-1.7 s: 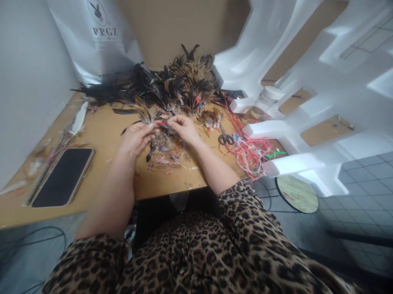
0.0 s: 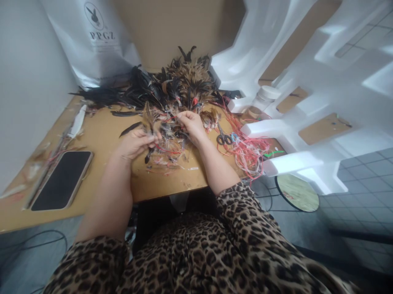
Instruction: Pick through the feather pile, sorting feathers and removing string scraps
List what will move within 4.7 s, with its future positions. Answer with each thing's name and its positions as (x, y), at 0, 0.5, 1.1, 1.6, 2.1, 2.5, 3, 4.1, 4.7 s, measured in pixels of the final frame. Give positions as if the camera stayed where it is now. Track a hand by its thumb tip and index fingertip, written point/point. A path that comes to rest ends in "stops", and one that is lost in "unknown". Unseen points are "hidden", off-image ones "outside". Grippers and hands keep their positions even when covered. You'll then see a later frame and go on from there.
small bunch of brown feathers: (149, 122) (146, 118) (153, 123) (155, 124) (158, 131) (162, 132) (159, 120) (158, 122) (166, 136)
left hand: (155, 140)/(156, 139) (154, 130)/(152, 133) (160, 133)/(160, 135) (160, 133)/(158, 137) (168, 144)/(166, 150) (172, 152)/(168, 155) (161, 130)/(162, 133) (160, 131)/(161, 134) (168, 145)/(167, 149)
right hand: (176, 113)/(179, 119) (166, 125)/(168, 128) (164, 127)/(165, 130) (165, 131)/(165, 134) (162, 136)/(164, 138) (166, 143)/(169, 142) (164, 130)/(165, 132) (164, 132)/(165, 133) (166, 138)/(166, 138)

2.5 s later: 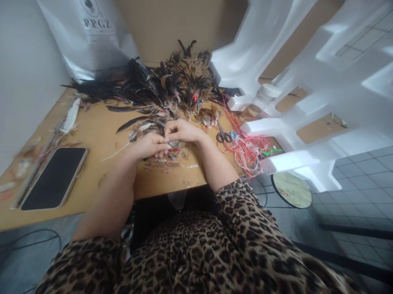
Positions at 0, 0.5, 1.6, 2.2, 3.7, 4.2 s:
small bunch of brown feathers: (161, 129) (158, 116) (157, 118) (166, 133) (165, 123) (163, 125)
left hand: (172, 149)/(167, 153) (160, 127)/(161, 129) (159, 128)/(160, 130) (167, 142)/(166, 146) (162, 127)/(161, 128) (146, 120)/(146, 121)
right hand: (165, 140)/(168, 140) (163, 126)/(164, 128) (163, 128)/(164, 130) (165, 135)/(166, 135) (165, 128)/(170, 130) (164, 125)/(172, 126)

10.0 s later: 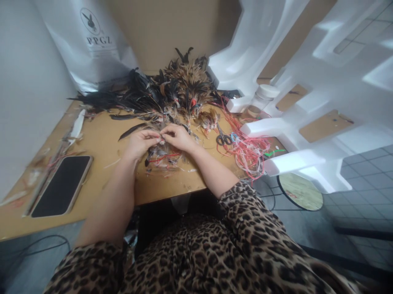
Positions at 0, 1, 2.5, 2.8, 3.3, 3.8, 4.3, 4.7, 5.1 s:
small bunch of brown feathers: (160, 130) (160, 133) (159, 125) (162, 127) (159, 126) (159, 125) (160, 125) (162, 124) (208, 115)
left hand: (161, 141)/(159, 136) (162, 142)/(163, 134) (161, 134)/(157, 133) (165, 137)/(164, 135) (160, 134)/(159, 135) (163, 139)/(160, 136) (163, 139)/(160, 137) (161, 135)/(159, 132) (150, 129)/(151, 127)
right hand: (163, 136)/(160, 136) (162, 141)/(161, 141) (162, 126)/(160, 132) (163, 128)/(166, 129) (160, 133)/(164, 131) (158, 134)/(164, 134) (160, 132)/(165, 134) (164, 130)/(168, 132) (209, 113)/(212, 118)

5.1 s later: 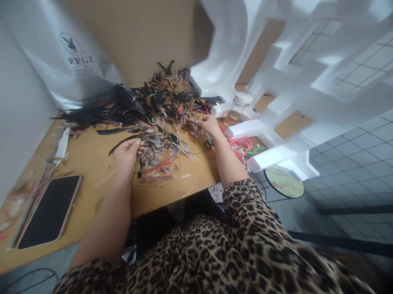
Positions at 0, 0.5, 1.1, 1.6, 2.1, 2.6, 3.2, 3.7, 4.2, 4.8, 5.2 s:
left hand: (140, 142)/(141, 140) (132, 140)/(133, 140) (124, 138)/(128, 142) (124, 139)/(129, 142) (139, 143)/(140, 142) (148, 148)/(149, 147) (143, 146)/(143, 144) (143, 145)/(144, 144) (146, 146)/(147, 146) stops
right hand: (195, 121)/(198, 126) (198, 127)/(199, 124) (154, 148)/(154, 150) (149, 147)/(150, 149) (147, 135)/(151, 137) (144, 138)/(148, 140) (143, 140)/(149, 146) (144, 138)/(150, 140) (143, 138)/(148, 140) (142, 141)/(149, 145) (143, 141)/(149, 145)

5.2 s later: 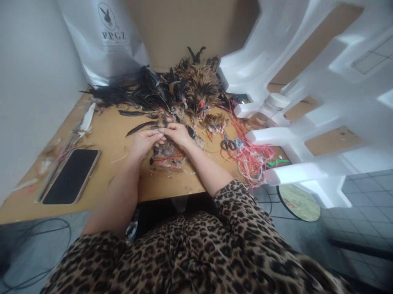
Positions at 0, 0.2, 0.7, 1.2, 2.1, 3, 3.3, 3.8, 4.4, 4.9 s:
small tuft of tan feathers: (161, 123) (159, 123) (135, 117) (134, 115) (158, 125) (160, 125) (154, 122) (141, 118) (147, 119) (161, 126)
left hand: (163, 136)/(164, 136) (161, 134)/(161, 134) (141, 122)/(142, 125) (139, 122)/(141, 125) (162, 132)/(162, 132) (163, 134)/(163, 135) (158, 130)/(158, 131) (147, 124)/(147, 127) (153, 126)/(152, 128) (164, 135)/(164, 134)
right hand: (160, 128)/(165, 134) (160, 127)/(163, 132) (165, 127)/(163, 129) (159, 131)/(159, 133) (163, 129)/(165, 131) (169, 125)/(170, 127) (191, 126)/(192, 129) (175, 129)/(173, 131) (171, 127)/(173, 128) (164, 128)/(169, 130)

